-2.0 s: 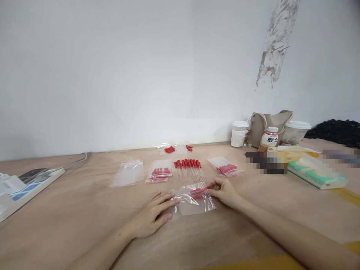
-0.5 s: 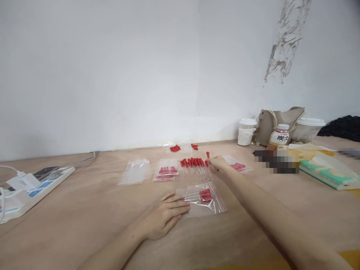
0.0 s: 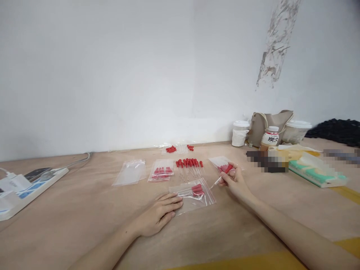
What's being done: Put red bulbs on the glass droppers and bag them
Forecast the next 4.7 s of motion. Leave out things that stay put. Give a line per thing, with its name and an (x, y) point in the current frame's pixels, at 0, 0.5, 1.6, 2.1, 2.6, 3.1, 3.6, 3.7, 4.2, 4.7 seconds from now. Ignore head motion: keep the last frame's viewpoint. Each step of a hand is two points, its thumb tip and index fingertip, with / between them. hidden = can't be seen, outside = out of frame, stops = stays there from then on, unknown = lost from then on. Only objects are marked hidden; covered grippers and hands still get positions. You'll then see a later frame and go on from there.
glass dropper with red bulb: (223, 175) (221, 175) (208, 189) (196, 194) (196, 194) (196, 194) (196, 194) (196, 194) (196, 194) hidden
glass dropper with red bulb: (202, 168) (202, 168) (202, 168) (202, 168) (203, 165) (226, 176) (225, 177) (224, 176) (221, 184) (208, 195)
right hand: (221, 172)/(227, 163) (221, 172)/(228, 166) (210, 192)/(211, 189) (212, 180)/(213, 179) (199, 162)/(200, 158) (225, 172)/(232, 167) (223, 172)/(231, 168) (221, 173)/(228, 168) (220, 181)/(224, 176) (213, 196)/(212, 191)

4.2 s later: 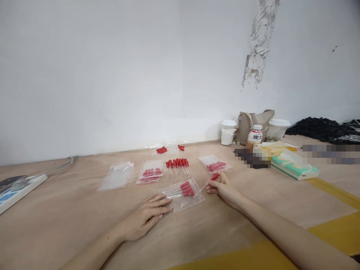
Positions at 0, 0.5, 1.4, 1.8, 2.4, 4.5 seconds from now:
clear zip bag: hidden hidden (186, 193) (185, 194) (185, 194) (210, 161)
glass dropper with red bulb: (209, 183) (196, 194) (192, 195) (190, 195) (191, 201) hidden
right hand: (208, 180)/(212, 174) (201, 195)/(201, 191) (199, 187)/(203, 188) (198, 194)/(202, 191) (198, 193)/(202, 192) (211, 160)/(214, 166)

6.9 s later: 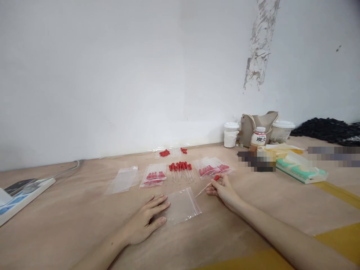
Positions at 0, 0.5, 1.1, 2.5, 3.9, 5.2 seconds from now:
clear zip bag: (181, 206) (187, 205) (188, 203) (181, 202) stops
glass dropper with red bulb: (210, 184) (198, 196) (185, 205) (185, 205) (185, 205) hidden
glass dropper with red bulb: hidden hidden (191, 171) (189, 161) (210, 181) (184, 198)
left hand: (164, 219)/(171, 203) (171, 217)/(178, 199) (169, 213)/(176, 198) (170, 215)/(176, 202) (169, 211)/(176, 203) (169, 210)/(176, 200)
right hand: (209, 179)/(217, 177) (204, 192)/(207, 189) (201, 193)/(197, 198) (186, 165)/(186, 160) (211, 178)/(215, 170) (198, 204)/(198, 193)

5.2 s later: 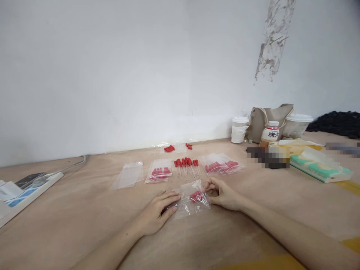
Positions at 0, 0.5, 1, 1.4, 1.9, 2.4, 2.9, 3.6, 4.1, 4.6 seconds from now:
glass dropper with red bulb: (198, 167) (198, 167) (197, 159) (218, 173) (210, 183) (192, 196) (191, 198) (191, 198) (191, 198) hidden
glass dropper with red bulb: hidden hidden hidden hidden hidden (194, 168) (194, 166) (212, 170) (220, 174) (202, 184)
left hand: (176, 208)/(183, 197) (175, 208)/(182, 203) (175, 209)/(184, 203) (176, 209)/(184, 200) (176, 209)/(183, 197) (176, 209)/(182, 197) (175, 206)/(177, 208) (176, 211)/(183, 199) (176, 210)/(183, 199) (176, 210)/(181, 194)
right hand: (206, 202)/(206, 191) (208, 173)/(206, 171) (192, 161)/(192, 154) (218, 170)/(221, 161) (210, 180)/(215, 178) (205, 192)/(201, 193) (193, 165)/(195, 165) (212, 167)/(210, 160) (220, 172)/(224, 164) (209, 177)/(211, 175)

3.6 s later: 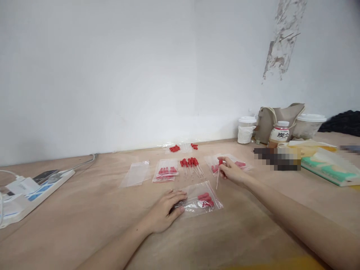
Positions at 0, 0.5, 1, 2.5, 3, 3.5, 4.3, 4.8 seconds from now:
clear zip bag: (200, 199) (199, 199) (199, 198) (199, 197) (198, 197) (201, 199) (200, 200) (212, 174)
glass dropper with red bulb: (219, 170) (227, 174) (209, 184) (194, 190) (194, 190) hidden hidden hidden
glass dropper with red bulb: hidden hidden (199, 166) (197, 163) (230, 176) (211, 187) (199, 193) hidden
left hand: (184, 210)/(190, 198) (184, 209)/(190, 198) (184, 209)/(189, 194) (183, 209)/(190, 196) (184, 208)/(193, 201) (185, 210)/(195, 200) (184, 210)/(194, 201) (177, 198)/(180, 186)
right hand: (219, 167)/(216, 160) (227, 172)/(231, 164) (216, 177)/(218, 175) (197, 163)/(196, 160) (228, 170)/(234, 163) (217, 185)/(216, 184) (209, 185)/(214, 191) (223, 163)/(224, 166)

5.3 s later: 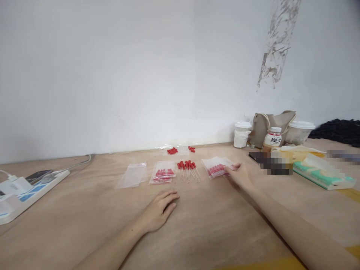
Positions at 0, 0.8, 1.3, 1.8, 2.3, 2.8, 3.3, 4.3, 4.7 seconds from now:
clear zip bag: (133, 175) (136, 172) (192, 200) (193, 202) (196, 200) (197, 201) (198, 202) (195, 201) (197, 199)
glass dropper with red bulb: (195, 169) (209, 171) (218, 172) (220, 183) (206, 196) (209, 198) (204, 200) (197, 204) (197, 204)
left hand: (175, 204)/(181, 197) (129, 179)/(130, 179) (174, 210)/(180, 196) (175, 214)/(181, 201) (179, 212)/(184, 196) (182, 217)/(188, 202) (181, 218)/(187, 204) (179, 214)/(186, 205) (178, 211)/(186, 204)

